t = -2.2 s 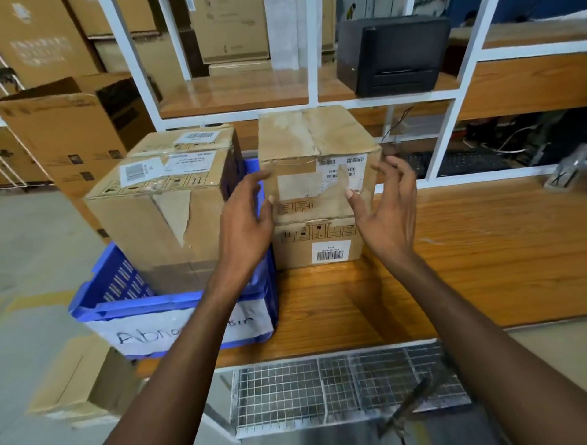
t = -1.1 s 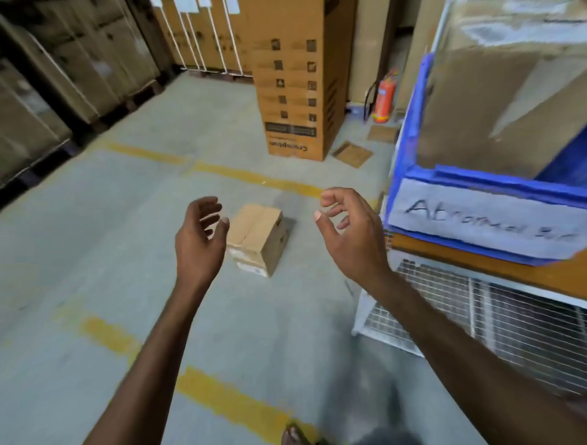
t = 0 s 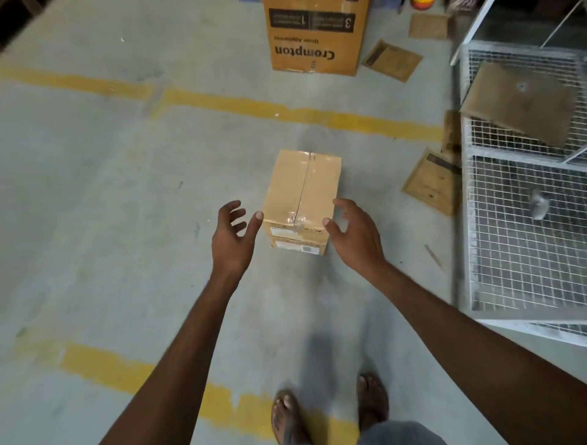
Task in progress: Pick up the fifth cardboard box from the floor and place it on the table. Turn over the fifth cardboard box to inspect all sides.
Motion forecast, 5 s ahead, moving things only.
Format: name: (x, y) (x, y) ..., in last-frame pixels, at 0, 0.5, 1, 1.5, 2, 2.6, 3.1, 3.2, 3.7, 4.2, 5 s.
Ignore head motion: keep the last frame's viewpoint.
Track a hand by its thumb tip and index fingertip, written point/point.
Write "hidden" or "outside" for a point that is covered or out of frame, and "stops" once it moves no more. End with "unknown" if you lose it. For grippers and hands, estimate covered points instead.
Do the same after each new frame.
taped PICO cardboard box: (303, 195) (302, 196) (301, 200) (310, 171) outside hidden hidden hidden hidden hidden hidden
left hand: (259, 212)/(240, 202) (280, 216)/(261, 207) (282, 214)/(265, 212) (268, 161)/(230, 172) unknown
right hand: (326, 220)/(334, 203) (308, 228)/(321, 212) (311, 225)/(325, 204) (333, 194)/(357, 148) unknown

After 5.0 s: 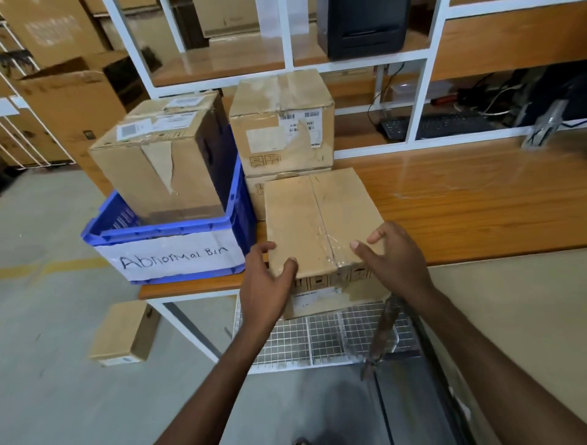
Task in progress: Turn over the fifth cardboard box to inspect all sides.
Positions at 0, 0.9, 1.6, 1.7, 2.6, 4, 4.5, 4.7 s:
taped PICO cardboard box: (326, 240) (323, 198) (314, 205) (313, 205) (313, 205) (319, 201) (322, 197) (325, 207)
left hand: (293, 258)/(274, 245) (287, 152)/(255, 148) (287, 163)/(243, 142) (282, 147)/(249, 128) (299, 170)/(249, 131) (304, 248)/(254, 214) (315, 247)/(256, 205) (312, 259)/(254, 208)
right hand: (355, 244)/(371, 244) (344, 151)/(381, 123) (333, 168)/(363, 121) (331, 149)/(357, 121) (329, 167)/(369, 115) (338, 244)/(376, 203) (346, 240)/(381, 199) (348, 250)/(382, 209)

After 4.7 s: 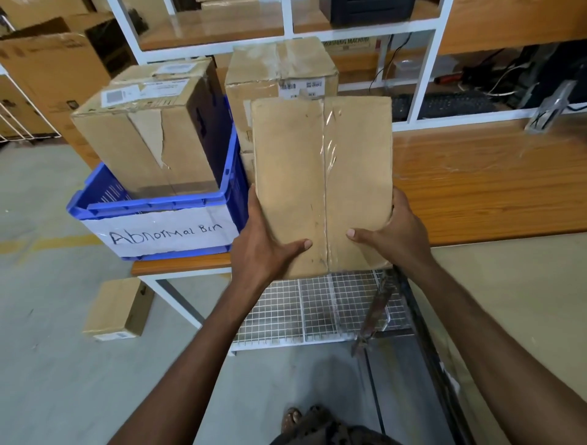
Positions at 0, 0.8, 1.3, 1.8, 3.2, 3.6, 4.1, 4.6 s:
taped PICO cardboard box: (324, 185) (318, 189) (326, 205) (324, 249) (308, 183) (306, 182) (307, 174) (308, 208)
left hand: (309, 240)/(250, 185) (318, 274)/(248, 204) (327, 270)/(296, 217) (303, 232)/(271, 209) (289, 177)/(235, 124) (291, 204)/(237, 141) (296, 188)/(261, 139) (287, 151)/(243, 128)
right hand: (347, 231)/(383, 189) (348, 267)/(380, 205) (361, 242)/(384, 187) (355, 226)/(367, 196) (334, 177)/(375, 138) (335, 188)/(373, 125) (342, 182)/(366, 123) (340, 156)/(365, 122)

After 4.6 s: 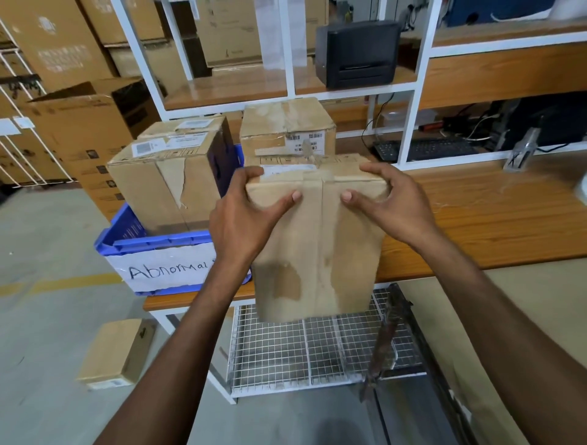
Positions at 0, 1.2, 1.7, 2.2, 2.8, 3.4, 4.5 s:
taped PICO cardboard box: (316, 237) (328, 288) (327, 275) (327, 250) (322, 218) (319, 219) (326, 243)
left hand: (299, 189)/(262, 172) (308, 253)/(269, 230) (305, 247)/(269, 230) (309, 246)/(272, 208) (309, 232)/(261, 198) (312, 220)/(257, 187) (313, 250)/(275, 237)
right hand: (343, 192)/(361, 165) (342, 250)/(377, 224) (339, 238)/(366, 228) (343, 237)/(368, 212) (341, 223)/(379, 187) (328, 216)/(376, 190) (345, 246)/(379, 224)

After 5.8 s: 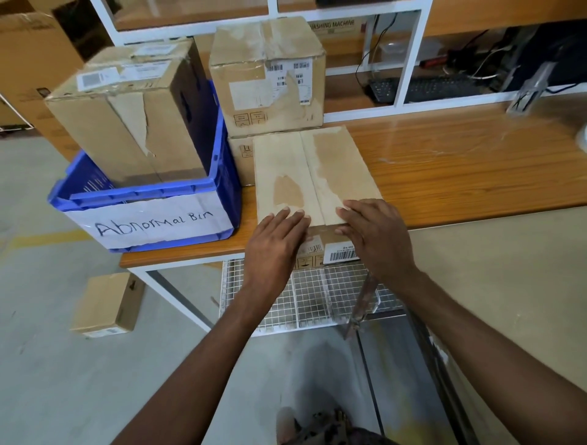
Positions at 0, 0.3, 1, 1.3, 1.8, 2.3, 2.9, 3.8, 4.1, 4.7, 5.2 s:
taped PICO cardboard box: (314, 193) (315, 193) (328, 205) (329, 182) (328, 164) (322, 156) (322, 161) (322, 204) (329, 197) (324, 180) (335, 195)
left hand: (300, 233)/(301, 215) (299, 245)/(303, 224) (287, 189)/(259, 172) (312, 157)/(248, 121) (304, 172)/(253, 141) (313, 164)/(247, 113) (307, 215)/(264, 134) (274, 248)/(289, 252) (285, 240)/(297, 254) (319, 221)/(281, 208) (323, 221)/(288, 182)
right hand: (342, 224)/(344, 208) (348, 230)/(346, 214) (364, 178)/(401, 156) (350, 144)/(407, 110) (358, 163)/(404, 128) (345, 151)/(396, 103) (344, 204)/(398, 125) (289, 251)/(316, 210) (292, 228)/(325, 201) (374, 200)/(372, 199) (370, 199)/(379, 189)

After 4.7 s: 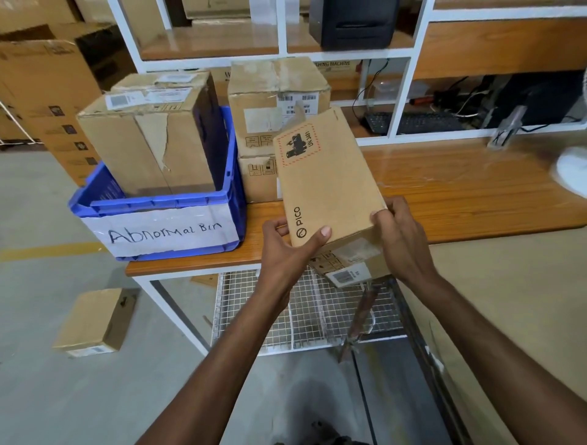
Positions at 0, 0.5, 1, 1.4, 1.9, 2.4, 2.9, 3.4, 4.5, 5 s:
taped PICO cardboard box: (332, 195) (341, 209) (338, 207) (338, 168) (326, 188) (329, 163) (326, 199) (324, 200) (313, 192) (304, 182)
left hand: (327, 231)/(291, 219) (331, 230)/(299, 196) (316, 169)/(308, 187) (322, 202)/(296, 176) (316, 227)/(285, 192) (321, 226)/(280, 171) (316, 199)/(278, 156) (306, 144)/(285, 132) (300, 146)/(264, 127) (295, 180)/(263, 162)
right hand: (377, 212)/(374, 213) (371, 213)/(380, 205) (357, 180)/(349, 195) (356, 201)/(375, 179) (340, 227)/(363, 191) (352, 222)/(378, 179) (335, 208)/(374, 160) (349, 145)/(367, 124) (326, 144)/(346, 124) (317, 162)/(334, 152)

